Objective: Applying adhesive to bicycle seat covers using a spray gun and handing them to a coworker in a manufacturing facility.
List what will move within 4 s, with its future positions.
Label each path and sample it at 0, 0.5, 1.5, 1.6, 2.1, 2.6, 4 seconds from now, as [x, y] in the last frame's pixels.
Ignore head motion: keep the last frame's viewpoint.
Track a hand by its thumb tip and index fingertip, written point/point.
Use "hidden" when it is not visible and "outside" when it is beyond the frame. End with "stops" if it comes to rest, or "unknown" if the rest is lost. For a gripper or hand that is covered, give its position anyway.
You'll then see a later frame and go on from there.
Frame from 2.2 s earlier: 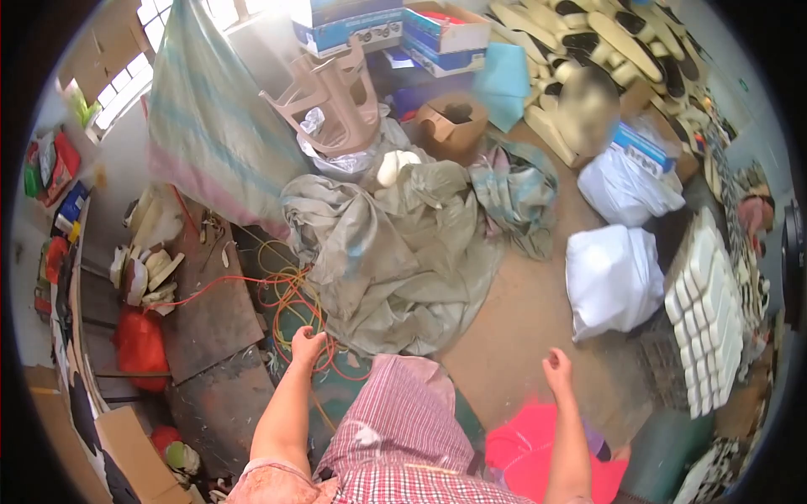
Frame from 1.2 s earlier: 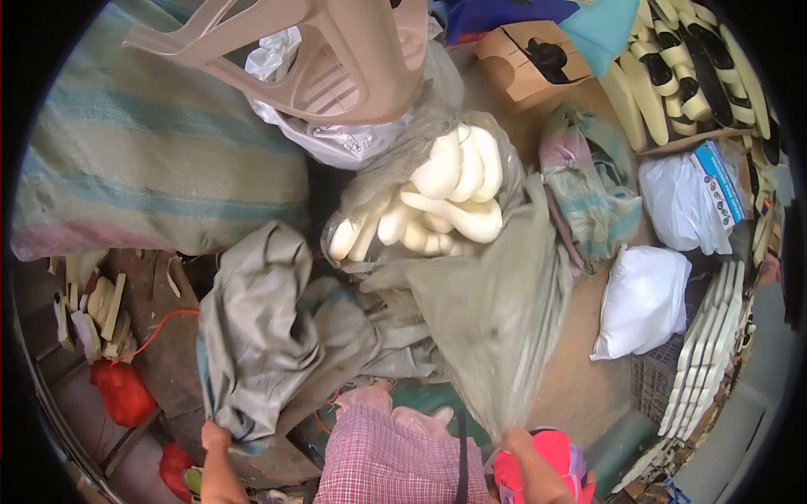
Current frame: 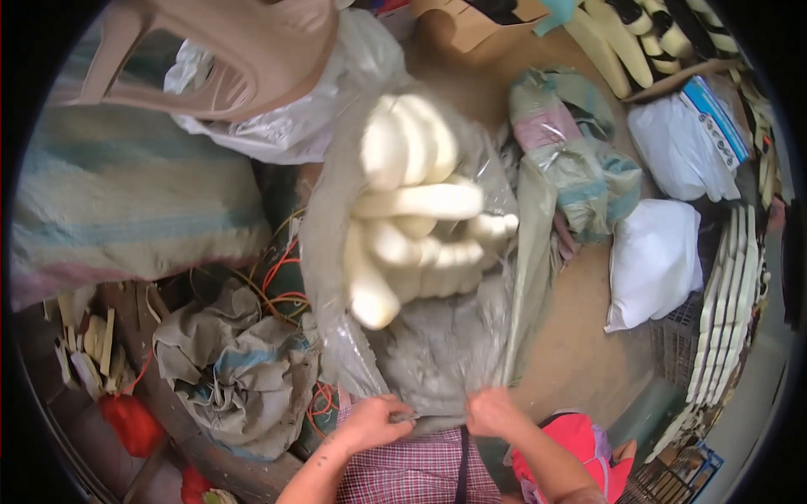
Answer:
woven sack of foam saddle pads: [416, 239] [414, 261] [434, 262] [451, 266] [532, 325] [525, 315] [450, 277]
left hand: [410, 425]/[407, 415] [310, 241]/[278, 241] [218, 254]/[230, 253] [192, 245]/[204, 245] [185, 212]/[186, 215] [426, 198]/[441, 176] [398, 345]/[424, 327]
right hand: [475, 418]/[480, 413] [469, 262]/[467, 234] [587, 182]/[575, 202] [615, 190]/[599, 211] [692, 347]/[669, 356] [545, 386]/[535, 378] [457, 328]/[471, 309]

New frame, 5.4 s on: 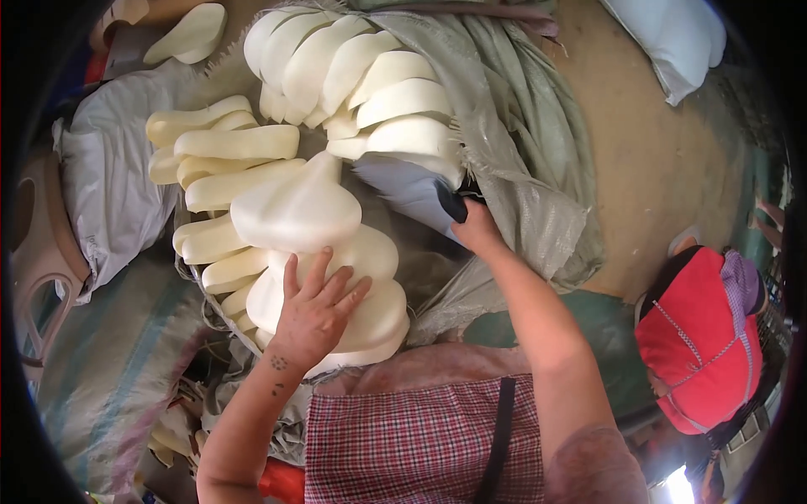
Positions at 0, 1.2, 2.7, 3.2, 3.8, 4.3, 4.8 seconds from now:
stack of grey-backed seat covers: [414, 192] [411, 222] [431, 168] [452, 190] [439, 192] [436, 174] [411, 213]
left hand: [345, 306]/[366, 282] [342, 311]/[365, 287] [415, 234]/[408, 212] [446, 253]/[447, 242] [435, 242]/[440, 235] [448, 207]/[447, 205] [434, 209]/[449, 211]
right hand: [451, 224]/[457, 205] [427, 243]/[429, 210] [466, 197]/[473, 170] [478, 222]/[483, 199] [461, 219]/[465, 191] [461, 207]/[467, 187] [421, 273]/[433, 247]

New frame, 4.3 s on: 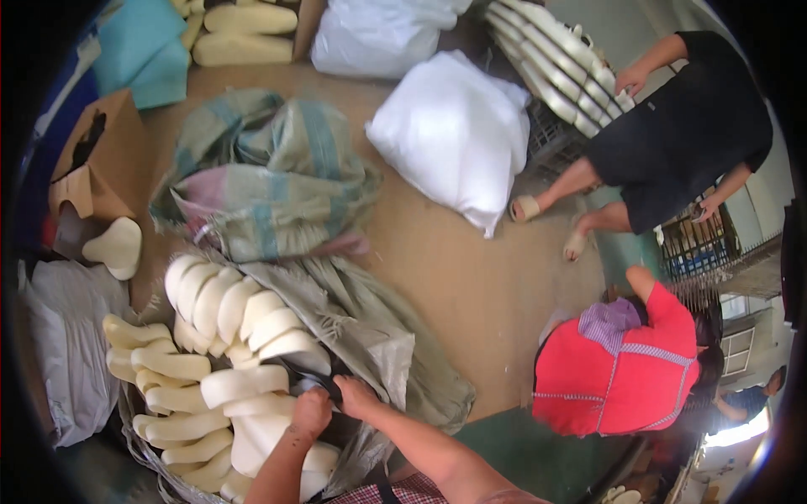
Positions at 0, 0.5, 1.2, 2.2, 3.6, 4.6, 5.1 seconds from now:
stack of grey-backed seat covers: [313, 381] [300, 412] hidden hidden outside outside outside
right hand: [338, 399]/[337, 384] [313, 447]/[316, 430] unknown

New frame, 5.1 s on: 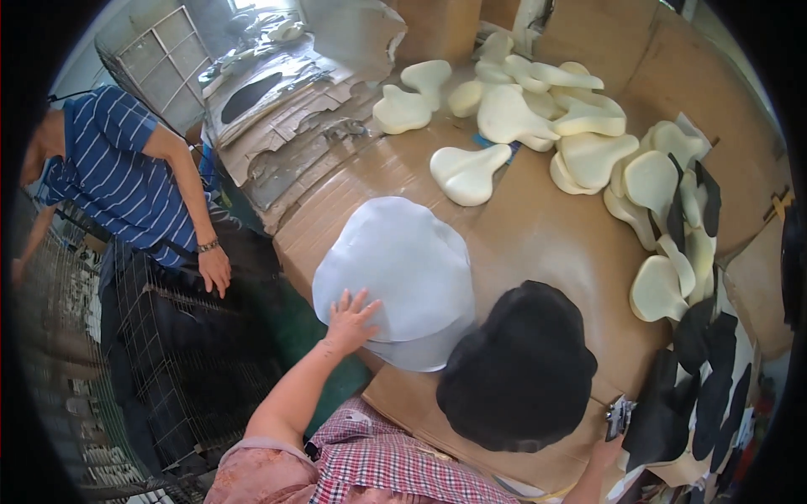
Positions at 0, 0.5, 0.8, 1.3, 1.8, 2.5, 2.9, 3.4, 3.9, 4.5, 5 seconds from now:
metal spray gun with hoses: [618, 416] [596, 483] [460, 502] outside outside [498, 485] [516, 476] [501, 494] [522, 497] outside [507, 470]
grey-backed black seat cover: [393, 271] [393, 271] [393, 271] [393, 271] [393, 271] [383, 273] [388, 271] [387, 270] [360, 276] [223, 211] [87, 276]
left hand: [375, 332]/[379, 305] [378, 329]/[380, 300] [358, 326]/[359, 300] [279, 326]/[277, 317] [290, 319]/[287, 311] [341, 298]/[337, 285] [345, 298]/[340, 292] [350, 292]/[348, 289] [342, 260]/[346, 247] [177, 221]/[179, 210] [221, 260]/[221, 253]
right hand: [606, 445]/[621, 435] outside/[576, 488] outside/[466, 476] outside/[414, 498] outside/[414, 495] outside/[503, 461] outside/[511, 458] outside/[486, 484] outside/[528, 472] outside/[512, 502] [464, 491]/[504, 444]

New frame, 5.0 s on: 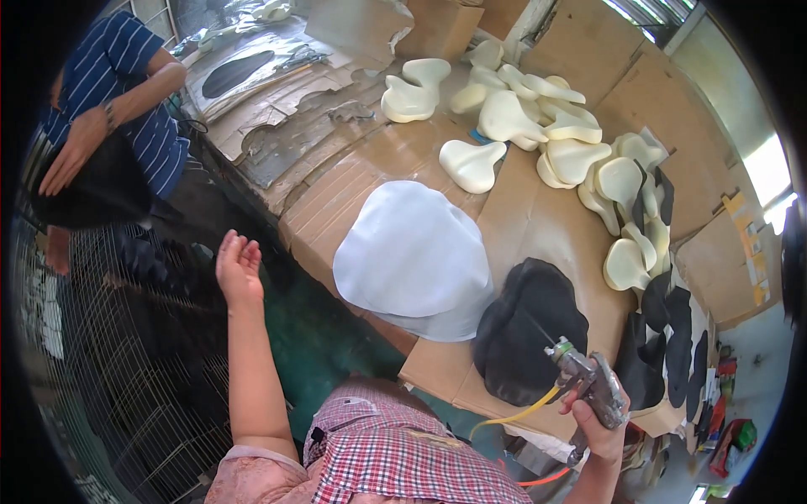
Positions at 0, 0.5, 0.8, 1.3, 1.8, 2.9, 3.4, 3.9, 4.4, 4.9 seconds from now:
metal spray gun with hoses: [595, 382] [614, 363] [612, 352] [602, 390] [600, 378] [573, 386] [579, 376] [573, 381] [593, 361] [588, 399]
grey-backed black seat cover: [410, 248] [413, 248] [414, 248] [415, 247] [430, 239] [62, 282] stops
left hand: [235, 239]/[233, 231] [356, 279]/[348, 268] [360, 283]/[351, 276] [363, 276]/[354, 272] [382, 252]/[377, 234] [244, 239]/[242, 234] [349, 285]/[343, 284] [350, 283]/[337, 275] [356, 276]/[347, 274] [366, 266]/[358, 254]
right hand: [576, 406]/[588, 364] [601, 388]/[603, 351] [598, 379]/[600, 339] [595, 417]/[592, 380] [591, 406]/[591, 366] [552, 410]/[568, 366] [561, 408]/[571, 363] [563, 410]/[561, 370] [575, 390]/[584, 349] [578, 425]/[588, 379]

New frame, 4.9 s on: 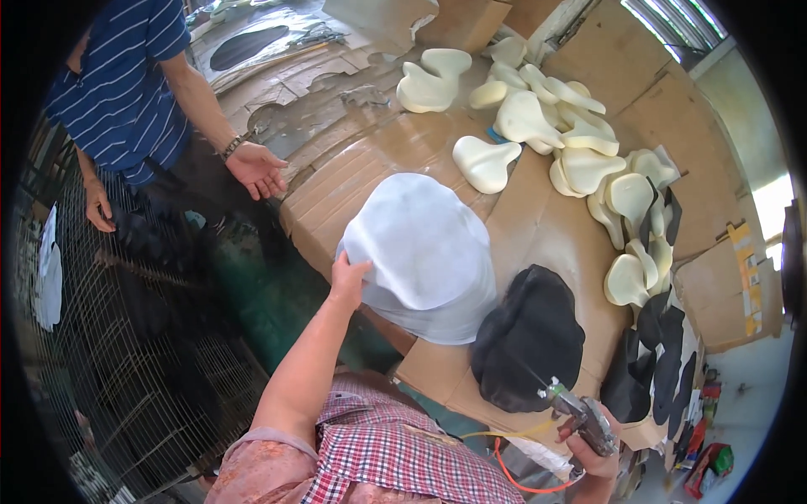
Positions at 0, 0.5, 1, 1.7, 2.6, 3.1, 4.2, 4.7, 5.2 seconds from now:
metal spray gun with hoses: [583, 417] [571, 425] [549, 420] [581, 392] [579, 399] [572, 428] [566, 427] [567, 402] [569, 422]
grey-backed black seat cover: [416, 241] [259, 198] [202, 106] [67, 358] stops
grey-backed black seat cover: hidden [410, 242] [410, 242] [411, 241] [414, 241] [261, 199] [104, 440] stops
left hand: [369, 261]/[361, 248] [203, 172]/[199, 150] [166, 204]/[163, 186] [345, 284]/[338, 281] [354, 273]/[350, 266] [226, 187]/[224, 163] [332, 275]/[329, 271] [350, 280]/[344, 278] [352, 269]/[348, 266]
right hand: [571, 441]/[583, 398] [557, 455]/[568, 410] [530, 449]/[539, 402] [560, 419]/[572, 375] [563, 422]/[575, 386] [560, 455]/[564, 413] [550, 449]/[560, 415] [551, 427]/[564, 384] [559, 440]/[569, 400]

